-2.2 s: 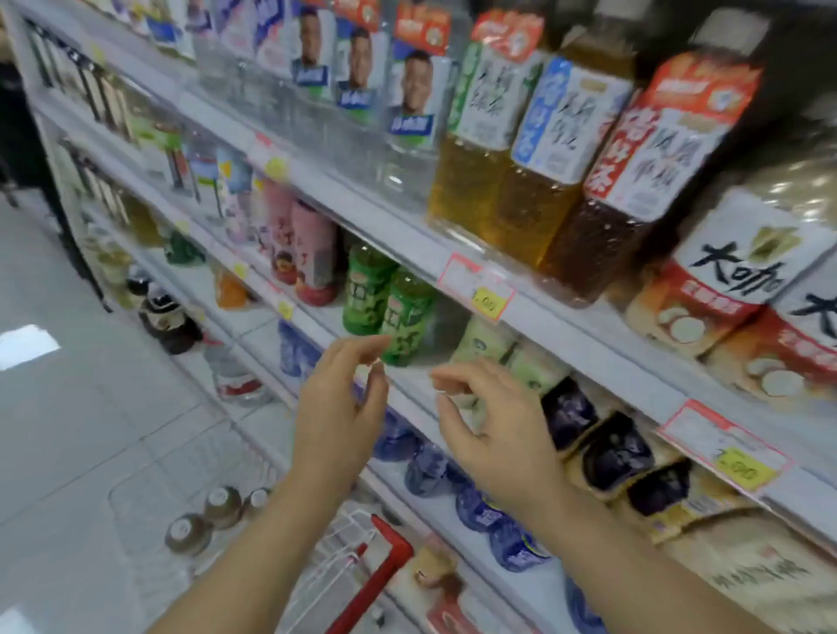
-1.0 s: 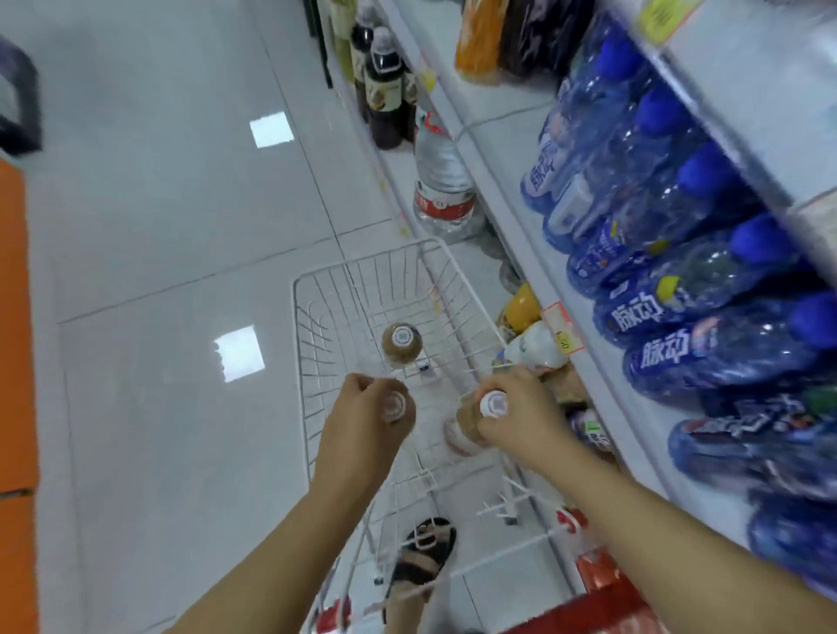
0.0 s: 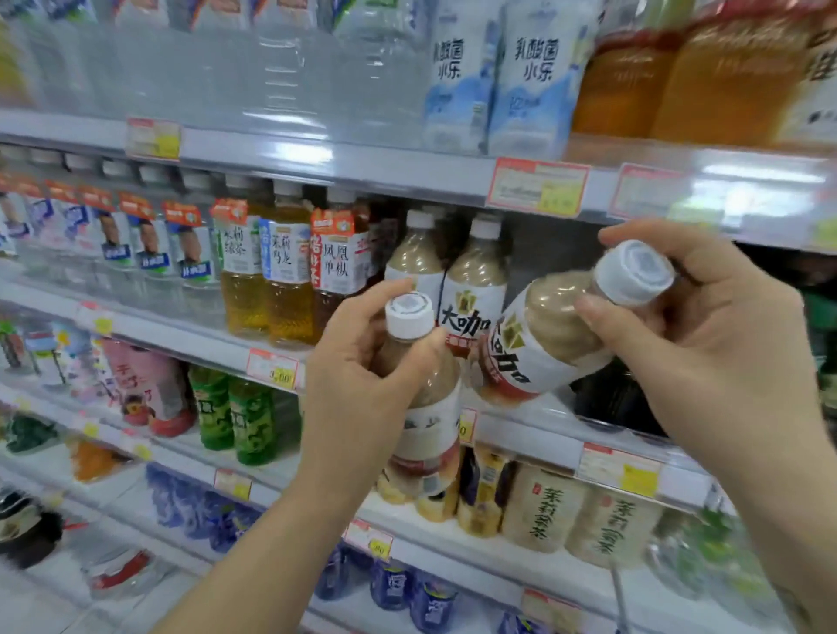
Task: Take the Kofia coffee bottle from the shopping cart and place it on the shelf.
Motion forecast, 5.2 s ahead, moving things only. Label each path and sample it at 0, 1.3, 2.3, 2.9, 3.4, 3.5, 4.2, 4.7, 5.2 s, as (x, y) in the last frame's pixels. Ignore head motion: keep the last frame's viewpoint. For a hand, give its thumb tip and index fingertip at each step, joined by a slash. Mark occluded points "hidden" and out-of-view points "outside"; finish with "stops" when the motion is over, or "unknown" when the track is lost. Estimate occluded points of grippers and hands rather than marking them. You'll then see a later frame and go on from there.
Kofia coconut latte bottle with white cap: (556, 329) (537, 309) (534, 288) (570, 238) hidden hidden hidden hidden hidden
Kofia coconut latte bottle with white cap: (418, 399) (443, 379) (458, 345) (549, 317) (548, 316) (548, 320) (542, 312) (538, 308) (533, 304)
left hand: (439, 334)/(418, 283) (467, 319)/(455, 271) (486, 295)/(471, 242) (550, 285)/(556, 213) (549, 267)/(572, 225) (546, 264)/(568, 223) (441, 298)/(443, 265) (453, 329)/(447, 266) (453, 331)/(448, 266)
right hand: (570, 308)/(588, 244) (521, 342)/(580, 287) (520, 323)/(543, 277) (499, 365)/(561, 301) (518, 359)/(562, 295) (513, 359)/(563, 294) (504, 341)/(585, 289) (517, 336)/(569, 289) (506, 336)/(568, 284)

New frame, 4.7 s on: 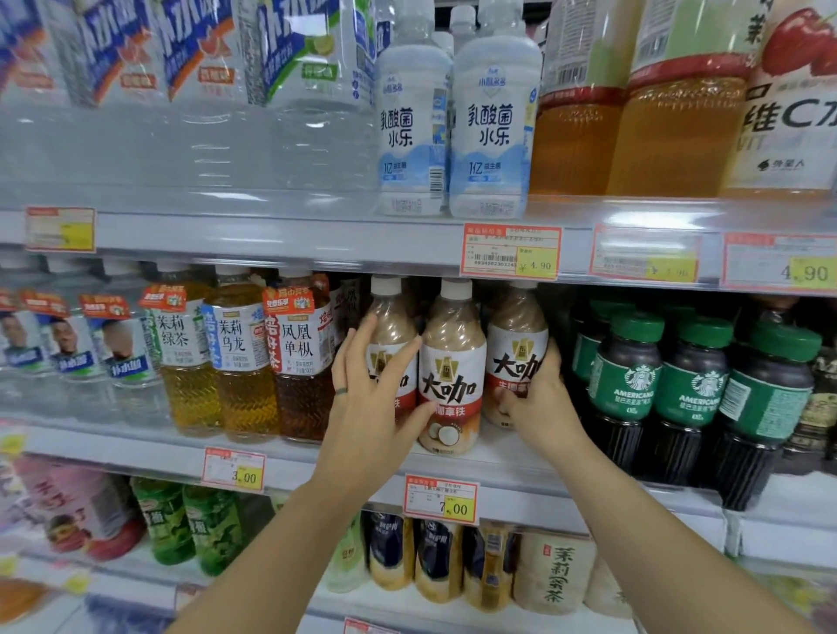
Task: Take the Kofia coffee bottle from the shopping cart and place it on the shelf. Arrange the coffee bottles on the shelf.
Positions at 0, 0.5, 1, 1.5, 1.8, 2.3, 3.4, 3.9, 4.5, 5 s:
Kofia coconut latte bottle with white cap: (515, 356) (510, 354) (486, 390) hidden hidden hidden hidden hidden hidden hidden
Kofia coconut latte bottle with white cap: hidden hidden outside outside outside outside (579, 400) (528, 380) (518, 376) (518, 375)
left hand: (435, 401)/(419, 333) (435, 402)/(420, 332) (241, 608)/(259, 584) outside outside outside (613, 386)/(610, 302) (459, 380)/(469, 343) (453, 398)/(433, 323) (452, 397)/(432, 325)
right hand: (499, 389)/(543, 333) (489, 393)/(542, 329) (279, 614)/(260, 591) outside outside outside (522, 467)/(576, 360) (500, 421)/(541, 344) (487, 406)/(563, 335) (486, 406)/(544, 341)

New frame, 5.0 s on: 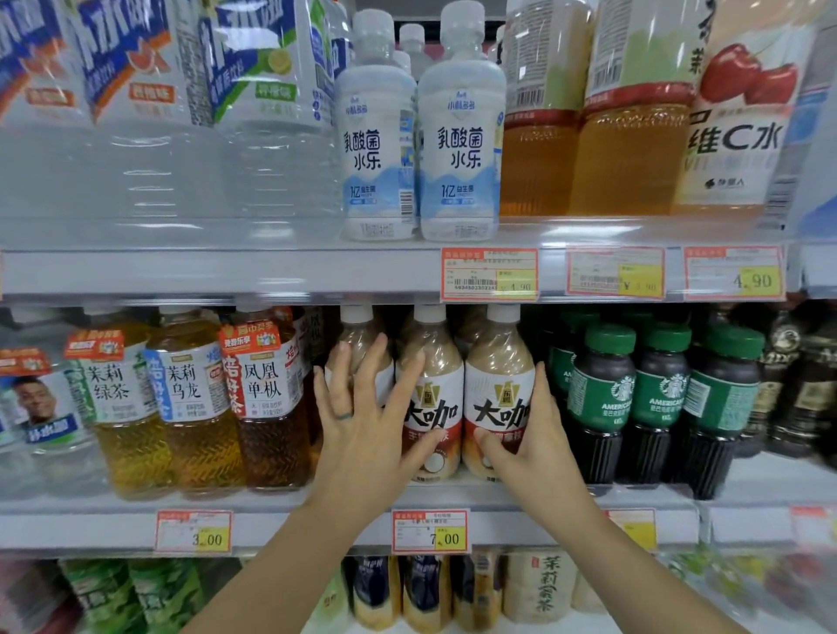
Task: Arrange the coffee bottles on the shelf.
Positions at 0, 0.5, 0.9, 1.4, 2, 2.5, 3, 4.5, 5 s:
Starbucks Americano bottle with green cap: (717, 409) (717, 409) (719, 404) outside outside outside (632, 408) (544, 427) (600, 392)
Starbucks Americano bottle with green cap: (600, 405) (600, 405) (605, 399) (576, 394) (593, 391) (650, 393) hidden (578, 373) (590, 346)
Starbucks Americano bottle with green cap: (655, 404) (655, 404) (655, 404) (648, 394) (656, 392) (672, 390) stops
left hand: (436, 423)/(409, 349) (597, 463)/(594, 403) (685, 444)/(651, 368) (668, 449)/(646, 376) (675, 439)/(653, 362) (684, 446)/(671, 382) (629, 466)/(602, 377) (583, 485)/(563, 408) (631, 438)/(591, 358)
right hand: (471, 428)/(521, 355) (692, 448)/(696, 406) (690, 427)/(738, 366) (805, 424)/outside (794, 441)/outside (797, 442)/outside (629, 445)/(668, 357) (573, 454)/(551, 402) (663, 433)/(673, 377)

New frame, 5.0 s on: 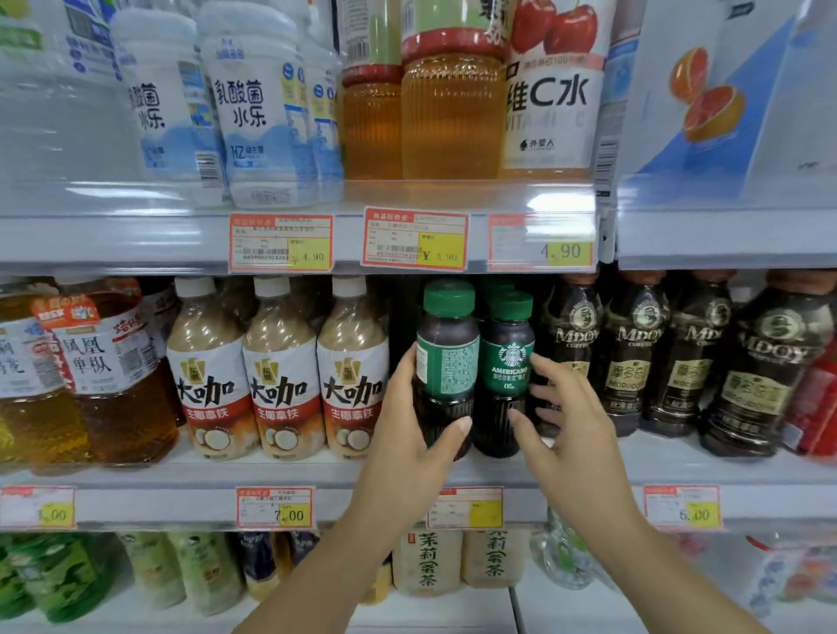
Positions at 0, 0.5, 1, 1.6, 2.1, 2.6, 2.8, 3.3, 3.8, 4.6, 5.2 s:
Starbucks Americano bottle with green cap: (445, 322) (447, 290) (447, 290) (447, 290) (447, 290) (447, 290) (447, 290) hidden hidden hidden hidden
left hand: (470, 416)/(432, 334) (479, 434)/(432, 342) (481, 419)/(432, 341) (471, 390)/(427, 322) (462, 402)/(433, 337) (467, 405)/(443, 340) (467, 398)/(433, 338) (487, 322)/(421, 285) (491, 352)/(433, 294) (466, 386)/(437, 322) (460, 401)/(415, 324)
right hand: (510, 411)/(522, 354) (498, 410)/(526, 342) (494, 412)/(525, 341) (495, 410)/(512, 341) (492, 410)/(518, 341) (493, 412)/(516, 342) (492, 413)/(515, 342) (491, 377)/(520, 303) (490, 387)/(519, 305) (489, 397)/(512, 331) (487, 404)/(513, 326)

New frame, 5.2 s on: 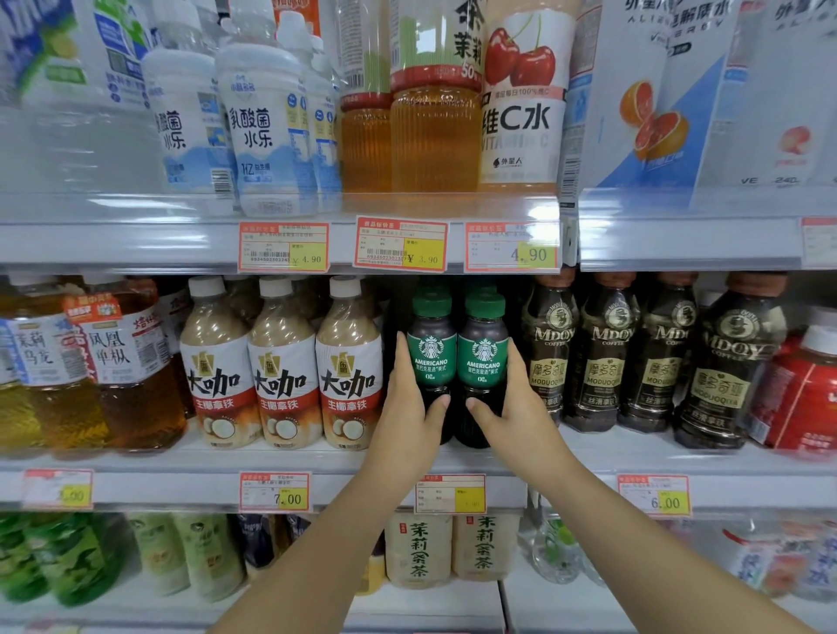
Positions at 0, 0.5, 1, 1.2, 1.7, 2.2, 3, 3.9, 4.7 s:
dark Mdoy coffee bottle with brown cap: (728, 361) (728, 361) (731, 364) (734, 364) (742, 363) (749, 356) (787, 362) (705, 371) (697, 363)
left hand: (445, 395)/(405, 324) (559, 414)/(583, 381) (591, 432)/(615, 399) (581, 425)/(601, 397) (641, 373)/(663, 322) (691, 343)/(678, 290) (766, 375)/(729, 318) (705, 391)/(692, 332) (721, 388)/(669, 328)
right hand: (470, 397)/(493, 325) (664, 393)/(686, 346) (695, 386)/(771, 335) (707, 388)/(760, 327) (717, 373)/(791, 287) (732, 368)/(785, 284) (756, 389)/(821, 308) (712, 321)/(678, 287) (690, 292)/(645, 303)

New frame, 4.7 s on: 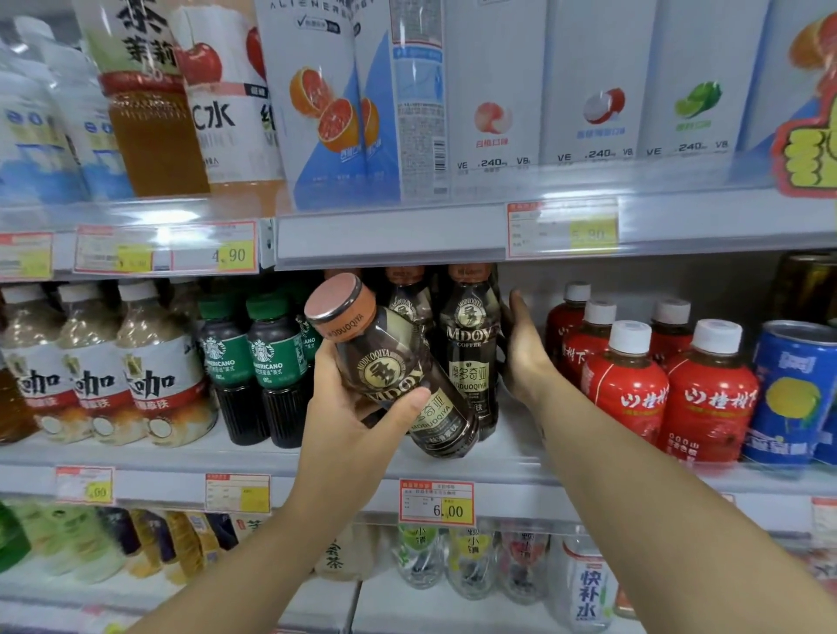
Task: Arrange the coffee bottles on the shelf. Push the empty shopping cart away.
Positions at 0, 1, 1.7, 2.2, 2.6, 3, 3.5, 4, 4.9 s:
dark Mdoy coffee bottle with brown cap: (395, 366) (534, 361) (516, 324) (516, 324) (519, 351) (526, 352) (527, 342) hidden hidden
left hand: (430, 393)/(382, 328) (412, 364)/(381, 310) (413, 377)/(333, 306) (416, 377)/(336, 303) (450, 403)/(439, 332) (474, 398)/(471, 306) (459, 410)/(468, 354) outside outside
right hand: (511, 287)/(466, 299) (518, 322)/(541, 276) (458, 363)/(473, 303) (459, 353)/(484, 304) (521, 340)/(534, 265) (522, 346)/(517, 275) (496, 408)/(490, 362) outside outside

